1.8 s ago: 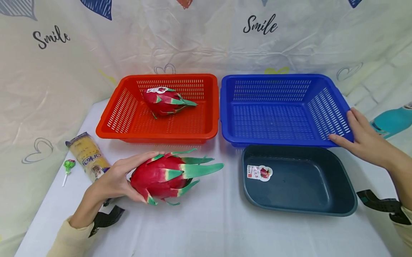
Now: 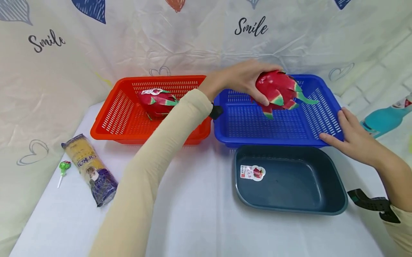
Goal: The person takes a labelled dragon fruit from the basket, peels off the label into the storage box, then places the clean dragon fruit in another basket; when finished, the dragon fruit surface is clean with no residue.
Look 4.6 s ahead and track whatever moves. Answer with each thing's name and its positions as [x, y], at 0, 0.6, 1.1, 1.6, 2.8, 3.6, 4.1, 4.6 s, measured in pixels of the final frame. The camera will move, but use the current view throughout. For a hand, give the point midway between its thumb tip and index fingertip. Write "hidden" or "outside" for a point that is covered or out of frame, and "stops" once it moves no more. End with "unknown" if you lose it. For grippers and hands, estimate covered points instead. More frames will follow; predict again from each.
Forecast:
red dragon fruit with a long thin green tip: [277, 91] [284, 94] [277, 98] [273, 99] [273, 103] [266, 102] stops
left hand: [283, 88] [288, 89] [281, 92] [278, 94] [274, 98] [283, 86] [291, 72] [248, 83]

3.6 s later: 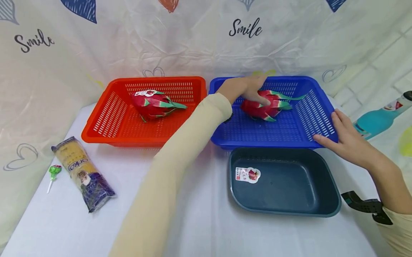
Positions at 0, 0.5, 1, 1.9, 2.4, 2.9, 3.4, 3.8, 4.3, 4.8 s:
left hand: [277, 88] [285, 74] [243, 85] [160, 95] [129, 108] [111, 123] [105, 124] stops
right hand: [332, 123] [331, 122] [329, 123] [318, 120] [307, 115] [253, 106] [184, 94] [145, 70] [139, 73] [144, 89]

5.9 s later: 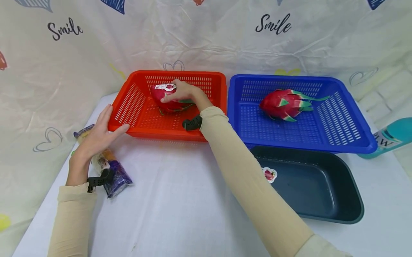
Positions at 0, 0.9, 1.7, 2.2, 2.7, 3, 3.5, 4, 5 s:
red dragon fruit with a thick green leafy tip: [170, 98] [170, 99] [162, 94] [144, 82] [166, 117] [178, 150] [183, 178] [184, 180] [188, 177]
white printed fruit label sticker: [165, 87] [166, 91] [157, 85] [141, 75] [166, 109] [179, 145] [183, 174] [183, 174] [187, 171]
right hand: [171, 92] [173, 95] [163, 90] [148, 82] [172, 115] [183, 149] [187, 178] [188, 179] [191, 177]

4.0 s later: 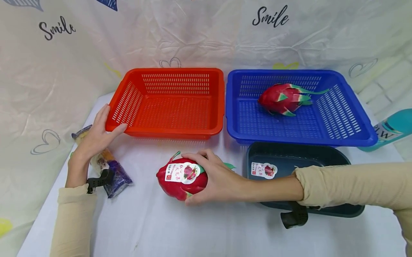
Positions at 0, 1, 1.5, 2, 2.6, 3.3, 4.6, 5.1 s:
red dragon fruit with a thick green leafy tip: [184, 178] [188, 175] stops
right hand: [187, 178] [191, 175] [194, 174] [195, 174] [196, 174] [198, 175] [195, 172] [195, 165]

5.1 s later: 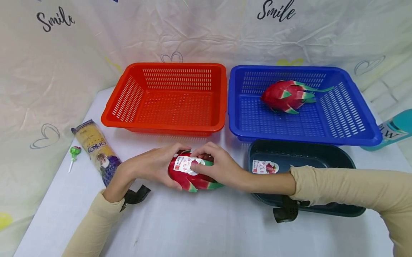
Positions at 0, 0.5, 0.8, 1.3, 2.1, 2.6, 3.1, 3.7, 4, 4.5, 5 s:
white printed fruit label sticker: [188, 165] [188, 166] [188, 166] [188, 167] [190, 167] [191, 167] [188, 156] [252, 152] [279, 167] [271, 182] [266, 187]
right hand: [195, 162] [196, 161] [196, 161] [196, 163] [197, 162] [198, 161] [197, 151] [254, 147] [281, 161] [278, 179] [274, 185]

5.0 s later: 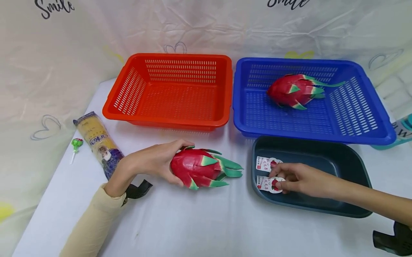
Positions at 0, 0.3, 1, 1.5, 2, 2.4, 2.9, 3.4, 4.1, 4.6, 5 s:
right hand: [278, 183] [278, 186] [280, 190] [278, 181] [278, 180] [278, 179] [278, 175] [309, 155] [368, 123] [372, 125] [376, 125]

